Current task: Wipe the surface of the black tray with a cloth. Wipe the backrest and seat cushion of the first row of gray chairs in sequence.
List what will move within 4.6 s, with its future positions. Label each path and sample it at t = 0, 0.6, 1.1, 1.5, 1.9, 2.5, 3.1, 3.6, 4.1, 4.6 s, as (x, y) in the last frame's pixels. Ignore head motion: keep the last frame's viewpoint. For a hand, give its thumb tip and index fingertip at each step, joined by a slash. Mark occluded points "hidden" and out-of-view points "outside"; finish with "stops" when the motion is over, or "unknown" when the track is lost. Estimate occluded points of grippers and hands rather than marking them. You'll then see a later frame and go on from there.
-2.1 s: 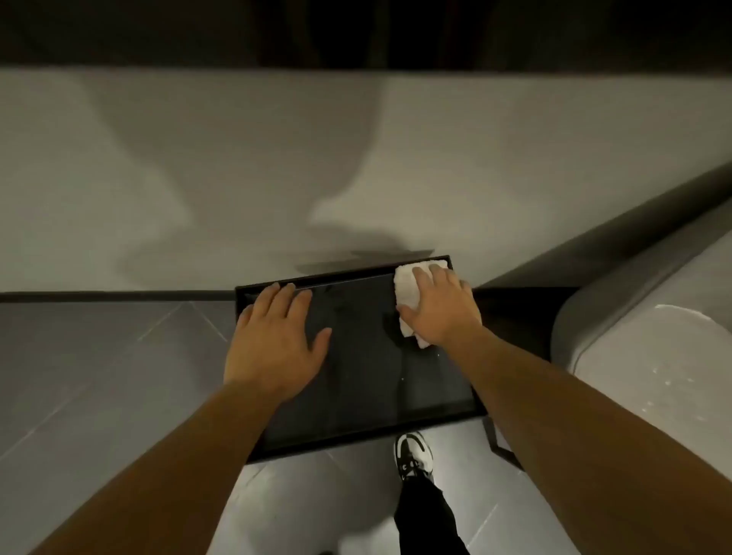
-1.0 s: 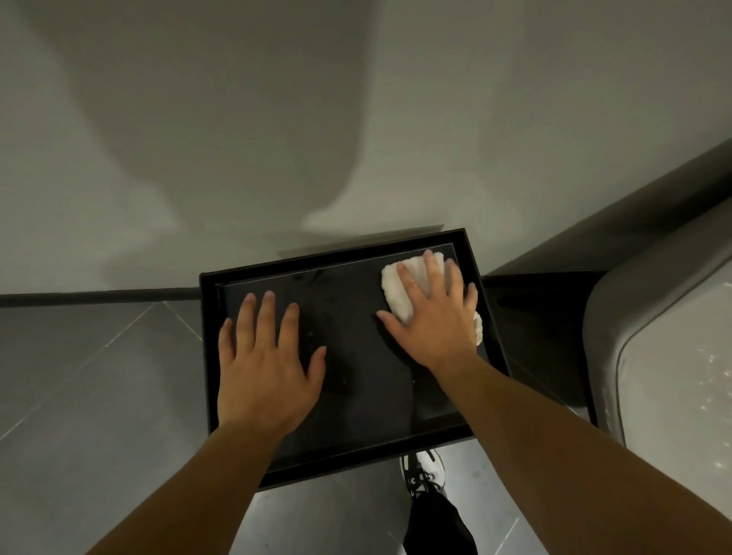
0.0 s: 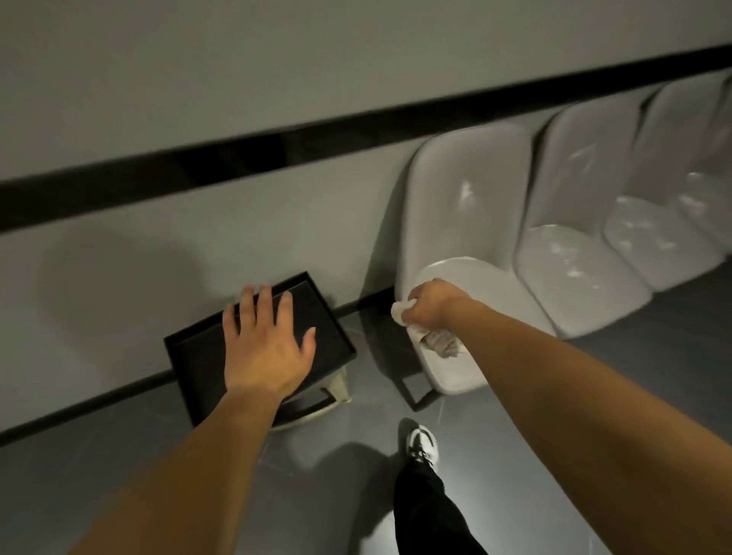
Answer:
white cloth: (429, 332) (555, 280) (546, 264) (490, 219) (474, 183) (479, 178) (447, 223) (469, 164) (455, 215) (443, 235)
left hand: (310, 328)/(282, 294) (486, 280)/(451, 259) (496, 271)/(468, 254) (440, 239)/(419, 219) (424, 219)/(408, 200) (424, 218)/(419, 205) (433, 218)/(419, 196) (431, 190)/(417, 170) stops
right hand: (401, 312)/(413, 321) (538, 260)/(530, 264) (543, 253)/(527, 243) (489, 225)/(487, 208) (460, 189)/(469, 171) (471, 184)/(482, 165) (437, 231)/(439, 213) (448, 171)/(463, 145) (450, 218)/(453, 203) (438, 247)/(435, 228)

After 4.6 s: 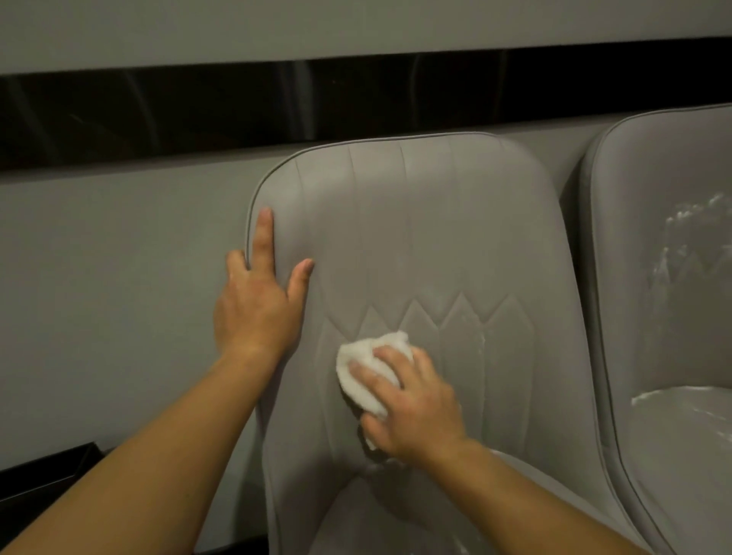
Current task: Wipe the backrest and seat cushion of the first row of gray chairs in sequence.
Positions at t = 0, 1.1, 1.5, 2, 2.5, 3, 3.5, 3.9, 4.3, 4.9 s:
white cloth: (376, 375) (472, 241) (502, 280) (509, 348) (498, 322) (438, 401) (418, 441) (402, 360) (407, 433) (402, 446)
left hand: (304, 256)/(254, 206) (302, 278)/(263, 230) (317, 308)/(267, 253) (317, 336)/(279, 281) (312, 368)/(278, 316) (312, 371)/(280, 320) (312, 370)/(280, 321) (311, 369)/(278, 321) (313, 370)/(280, 322) (325, 392)/(277, 333)
right hand: (367, 407)/(354, 357) (430, 261)/(448, 211) (485, 302)/(484, 260) (491, 388)/(482, 334) (469, 361)/(468, 299) (424, 409)/(424, 363) (401, 456)/(397, 421) (374, 387)/(382, 338) (401, 455)/(395, 412) (388, 475)/(383, 425)

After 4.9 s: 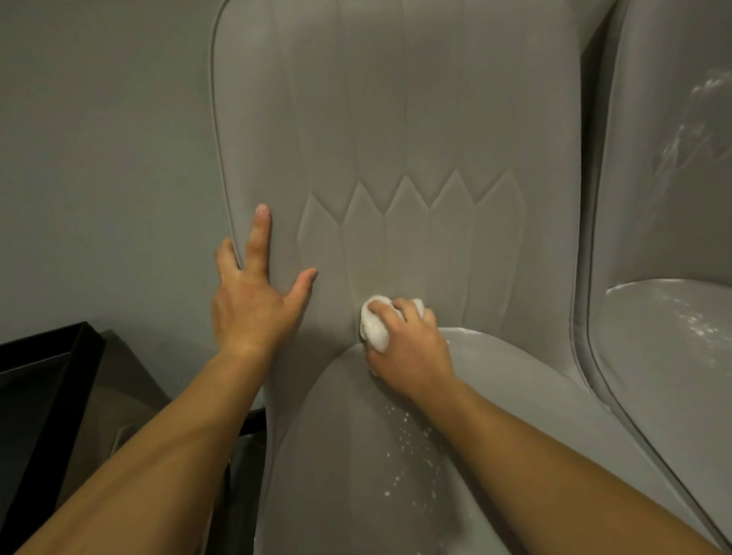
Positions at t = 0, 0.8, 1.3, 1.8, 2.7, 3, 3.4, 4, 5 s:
white cloth: (388, 325) (372, 345) (390, 357) (362, 353) (366, 350) (432, 349) (454, 347) (489, 369) (480, 361)
left hand: (312, 270)/(258, 207) (310, 281)/(255, 219) (309, 280)/(253, 218) (307, 279)/(254, 219) (305, 281)/(254, 222) (309, 280)/(256, 220) (306, 279)/(256, 224) stops
right hand: (374, 348)/(370, 307) (352, 343)/(357, 335) (371, 350)/(369, 342) (333, 376)/(334, 358) (357, 374)/(348, 356) (420, 368)/(410, 347) (433, 345)/(434, 329) (468, 371)/(482, 348) (449, 376)/(467, 328)

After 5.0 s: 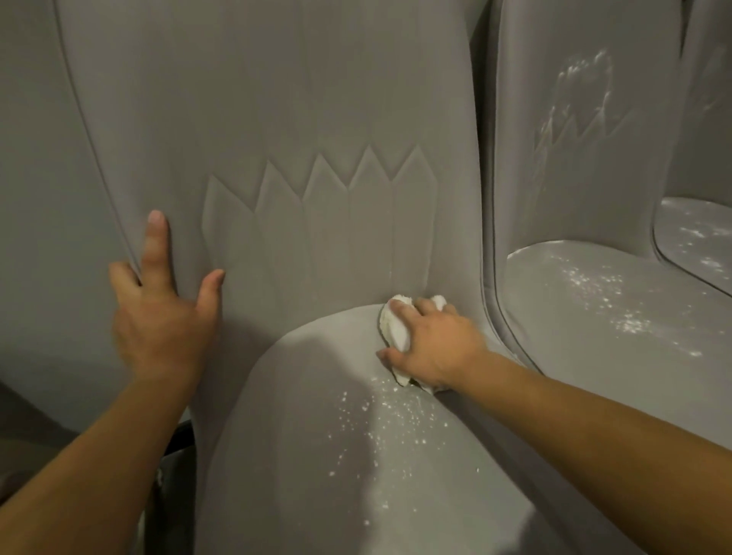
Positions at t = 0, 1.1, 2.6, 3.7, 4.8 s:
white cloth: (408, 332) (390, 273) (400, 372) (348, 529) (432, 392)
left hand: (221, 274)/(151, 215) (220, 275)/(154, 219) (217, 272)/(150, 216) (215, 272)/(146, 217) (222, 307)/(175, 231)
right hand: (381, 350)/(394, 303) (385, 314)/(378, 269) (392, 374)/(380, 344) outside/(326, 536) (416, 407)/(412, 371)

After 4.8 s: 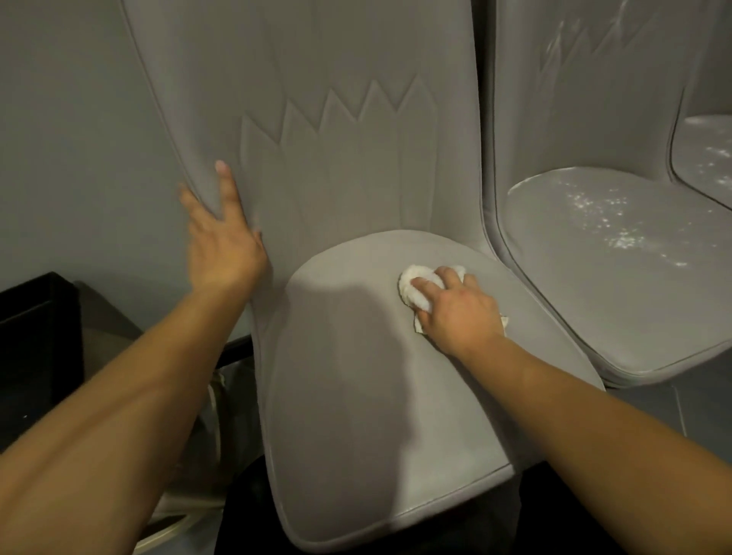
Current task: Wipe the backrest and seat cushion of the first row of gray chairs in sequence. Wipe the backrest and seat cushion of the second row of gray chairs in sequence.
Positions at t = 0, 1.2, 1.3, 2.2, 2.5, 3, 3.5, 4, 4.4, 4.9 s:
white cloth: (432, 295) (455, 259) (466, 277) (506, 280) (460, 331) (465, 277) (472, 307) (728, 299) outside outside
left hand: (261, 227)/(221, 164) (383, 339)/(355, 300) (382, 338)/(353, 299) (368, 326)/(339, 290) (369, 326)/(340, 291) (369, 326)/(339, 290) (365, 337)/(339, 312) (390, 336)/(362, 320) (625, 151)/(494, 176) outside
right hand: (418, 307)/(416, 280) (450, 268)/(446, 254) (462, 282)/(457, 268) (504, 280)/(501, 261) (450, 351)/(441, 324) (451, 279)/(451, 254) (481, 323)/(463, 303) (718, 304)/(675, 289) unknown

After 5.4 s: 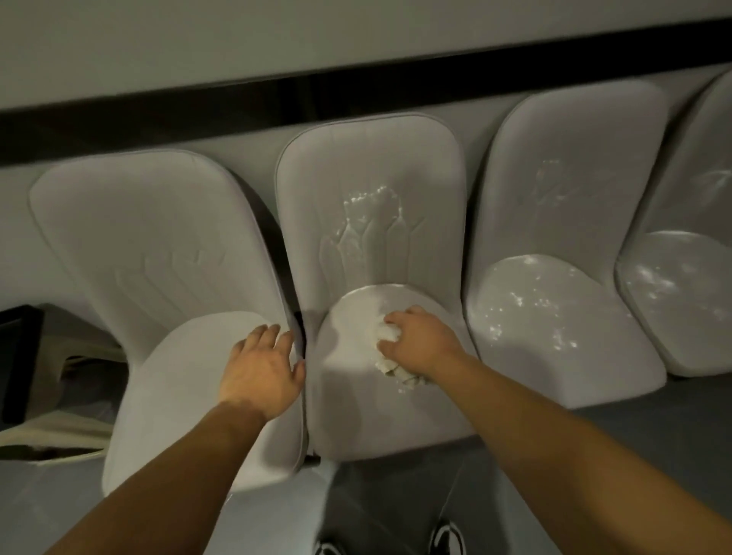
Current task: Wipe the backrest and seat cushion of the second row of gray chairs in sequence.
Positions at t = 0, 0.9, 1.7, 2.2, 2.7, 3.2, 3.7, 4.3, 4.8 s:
white cloth: (397, 355) (353, 302) (364, 185) (344, 264) (343, 193) (354, 222) (352, 219) (385, 170) (370, 254)
left hand: (306, 354)/(292, 324) (322, 321)/(299, 296) (323, 278)/(268, 259) (318, 273)/(291, 275) (318, 273)/(289, 274) (317, 273)/(285, 253) (322, 284)/(303, 254) stops
right hand: (378, 343)/(383, 322) (345, 305)/(347, 289) (355, 193)/(365, 168) (346, 275)/(339, 260) (329, 211)/(331, 179) (352, 234)/(349, 214) (342, 232)/(341, 209) (373, 184)/(378, 156) (369, 265)/(363, 248)

